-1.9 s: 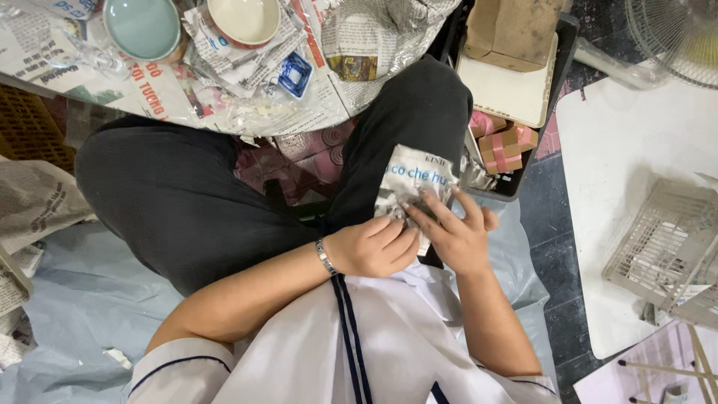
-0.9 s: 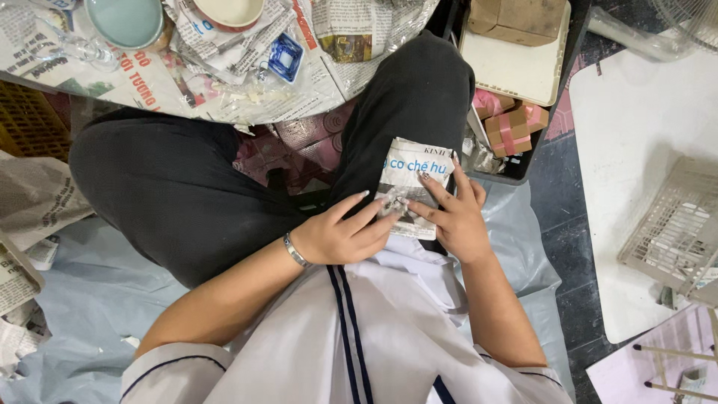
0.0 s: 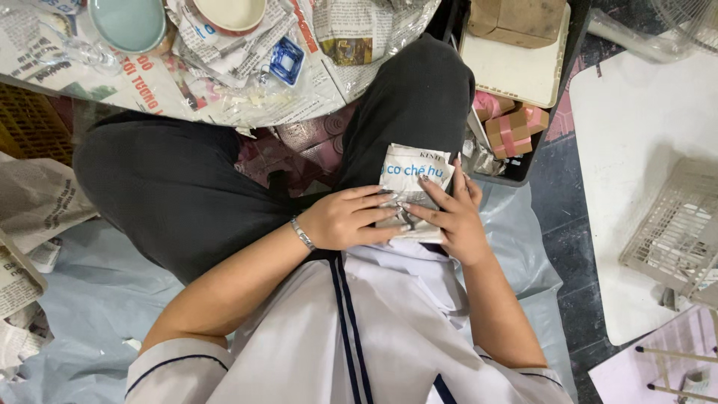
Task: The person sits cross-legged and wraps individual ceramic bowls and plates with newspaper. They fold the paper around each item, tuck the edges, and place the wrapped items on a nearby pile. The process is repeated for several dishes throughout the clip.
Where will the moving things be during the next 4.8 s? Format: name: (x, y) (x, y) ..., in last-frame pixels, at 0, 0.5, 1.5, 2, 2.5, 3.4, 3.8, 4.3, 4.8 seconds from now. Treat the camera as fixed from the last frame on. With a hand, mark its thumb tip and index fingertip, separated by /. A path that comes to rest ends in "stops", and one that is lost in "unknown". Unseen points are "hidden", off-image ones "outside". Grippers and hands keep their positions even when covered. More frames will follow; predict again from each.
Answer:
folded newspaper piece with blue headline: (415, 189) (414, 172) (238, 69) (251, 63) (236, 36) (219, 36) (240, 59) stops
red bowl with cream interior: (230, 10) (230, 10) (230, 10) (230, 10) (230, 10) (282, 22) (233, 30) (221, 27) (213, 27)
left hand: (386, 237)/(402, 227) (397, 156)/(379, 170) (215, 81)/(228, 93) (220, 78)/(222, 103) (208, 56)/(208, 41) (215, 60)/(156, 24) (188, 60)/(143, 30) (209, 61)/(182, 24) (222, 70)/(182, 32)
right hand: (417, 223)/(410, 207) (429, 163)/(448, 174) (269, 41)/(268, 34) (277, 39)/(279, 35) (267, 34)/outside (287, 35)/outside (261, 55)/outside (238, 73)/(213, 44) (241, 84)/(203, 32)

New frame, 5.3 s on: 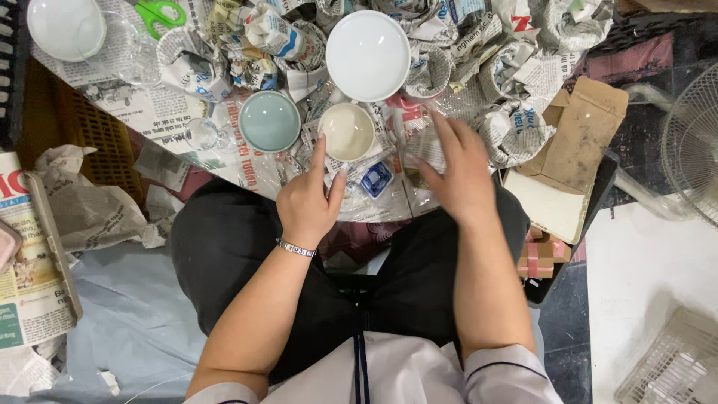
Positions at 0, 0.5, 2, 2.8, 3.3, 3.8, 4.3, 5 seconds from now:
newspaper piece with teal panel and yellowish photo: (424, 151) (422, 158) (375, 229) (365, 221) (368, 224) (330, 192) (342, 192) (481, 300)
small white plate with red and blue painting: hidden hidden hidden hidden hidden (420, 179) (424, 156) (428, 149)
left hand: (342, 172)/(318, 135) (335, 194)/(331, 164) (361, 228)/(357, 196) (327, 210)/(332, 191) (336, 215)/(348, 201) (268, 201)/(290, 178) (283, 202)/(303, 181) (421, 333)/(445, 286)
right hand: (415, 162)/(436, 109) (413, 198)/(423, 139) (383, 233)/(405, 199) (413, 225)/(422, 227) (385, 221)/(385, 233) (433, 193)/(414, 201) (417, 178)/(410, 204) (491, 359)/(495, 342)

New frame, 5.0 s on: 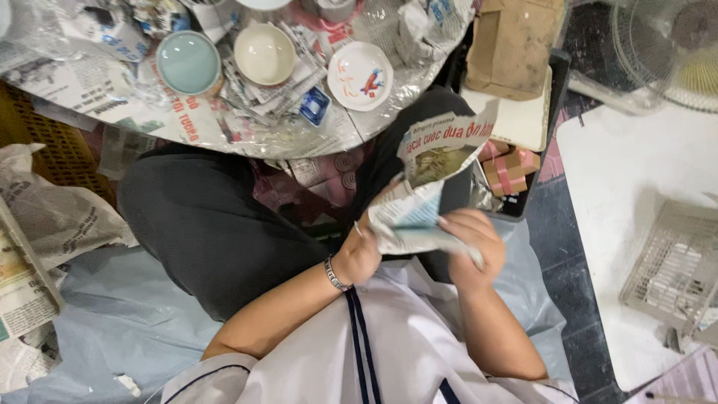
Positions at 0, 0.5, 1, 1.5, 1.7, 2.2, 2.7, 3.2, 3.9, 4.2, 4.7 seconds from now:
newspaper piece with teal panel and yellowish photo: (426, 189) (439, 225) (422, 215) (435, 198) (426, 196) (426, 191) (424, 189) (432, 192) (429, 216) (427, 220) (424, 199)
left hand: (370, 228)/(395, 189) (395, 165)/(459, 179) (356, 227)/(394, 224) (387, 239)/(386, 233) (375, 213)/(367, 220) (422, 226)/(435, 196) (435, 233)/(446, 187) (426, 230)/(452, 192) (404, 236)/(431, 240) (389, 252)/(424, 243) (394, 200)/(397, 203)
right hand: (445, 241)/(445, 224) (435, 267)/(432, 262) (448, 260)/(444, 260) (478, 211)/(469, 212) (472, 202)/(466, 198) (465, 194)/(464, 200) (468, 193)/(483, 187) (479, 211)/(471, 204) (486, 218)/(468, 212) (473, 229)/(451, 221) (456, 193)/(462, 202)

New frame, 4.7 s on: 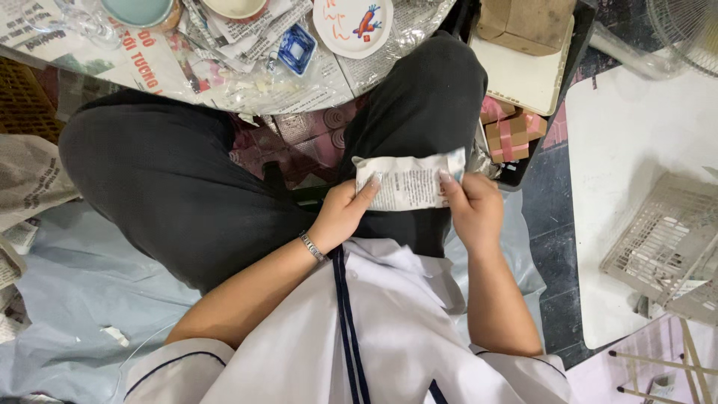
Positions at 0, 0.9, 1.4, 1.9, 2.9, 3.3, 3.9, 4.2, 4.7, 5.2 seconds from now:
newspaper piece with teal panel and yellowish photo: (409, 183) (406, 173) (417, 170) (411, 179) (418, 176) (414, 184) (201, 46) outside outside outside
left hand: (376, 183)/(380, 185) (376, 173)/(364, 162) (382, 241)/(387, 226) (415, 242)/(420, 228) (396, 166)/(383, 177) (406, 189)/(381, 168) (218, 77)/(225, 79) (166, 50)/(184, 57) (184, 36)/(212, 75) (212, 44)/(210, 76)
right hand: (444, 178)/(451, 187) (442, 164)/(464, 137) (487, 165)/(557, 161) (433, 221)/(429, 214) (439, 167)/(452, 193) (441, 172)/(462, 169) (284, 56)/(286, 30) (273, 63)/(271, 15) (278, 41)/(281, 28) (275, 62)/(277, 39)

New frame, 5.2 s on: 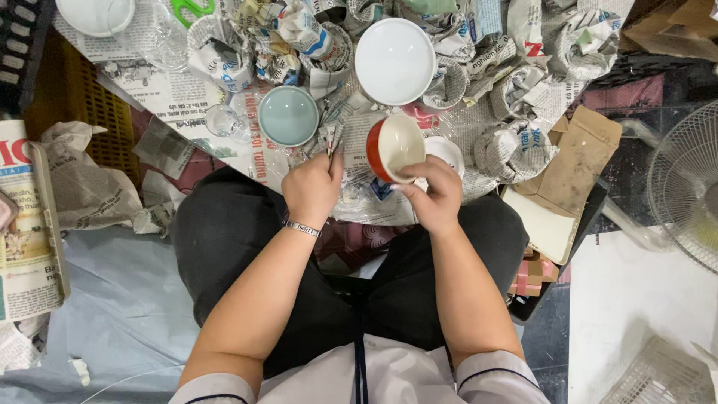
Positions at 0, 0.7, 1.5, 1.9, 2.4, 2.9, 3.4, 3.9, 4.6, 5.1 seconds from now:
red bowl with cream interior: (395, 148) (359, 144) (361, 138) stops
newspaper piece with teal panel and yellowish photo: (350, 140) (392, 160) stops
newspaper piece with red SAIGON masthead and blue lettering: (519, 148) (519, 148) (525, 142) (371, 216) (370, 206) (372, 206) (374, 211) (368, 197) (361, 212) (369, 220)
white cup with blue rim: hidden hidden hidden hidden hidden hidden hidden hidden (368, 213) (391, 207)
left hand: (340, 152)/(327, 173) (323, 162)/(312, 180) (375, 211)/(375, 215) (362, 238)/(347, 188) (376, 235)/(353, 184) (374, 224)/(359, 180) (326, 197)/(345, 179) (346, 218)/(338, 170) (311, 212)/(337, 173) (349, 215)/(349, 182)
right hand: (395, 187)/(402, 172) (371, 187)/(379, 154) (492, 155)/(526, 158) (366, 259)/(382, 213) (375, 227)/(386, 206) (395, 214)/(393, 202) (412, 226)/(418, 222) (385, 237)/(405, 204) (387, 278)/(395, 267) (379, 223)/(393, 184)

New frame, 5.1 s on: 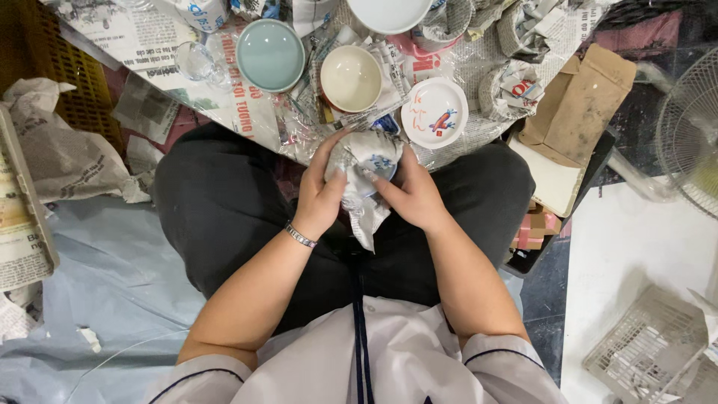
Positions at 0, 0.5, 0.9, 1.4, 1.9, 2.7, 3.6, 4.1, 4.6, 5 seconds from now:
newspaper piece with red SAIGON masthead and blue lettering: (363, 176) (370, 168) (347, 156) (371, 192) (468, 285) (462, 250) (456, 273) (457, 263) (466, 261) (471, 265)
white cup with blue rim: (387, 159) (421, 131) (444, 112) (449, 110) stops
left hand: (342, 169)/(340, 134) (338, 177)/(341, 146) (268, 149)/(290, 130) (313, 151)/(330, 159) (473, 265)/(481, 233) (433, 211)/(421, 221) (410, 303)/(455, 272) (390, 335)/(444, 288) (414, 302)/(438, 259) (416, 302)/(431, 252)
right hand: (374, 179)/(388, 137) (391, 176)/(393, 143) (445, 135)/(461, 109) (463, 142)/(503, 118) (500, 251)/(506, 237) (505, 248)/(504, 243) (495, 300)/(477, 286) (499, 305)/(488, 289) (508, 293)/(498, 278) (506, 300)/(502, 277)

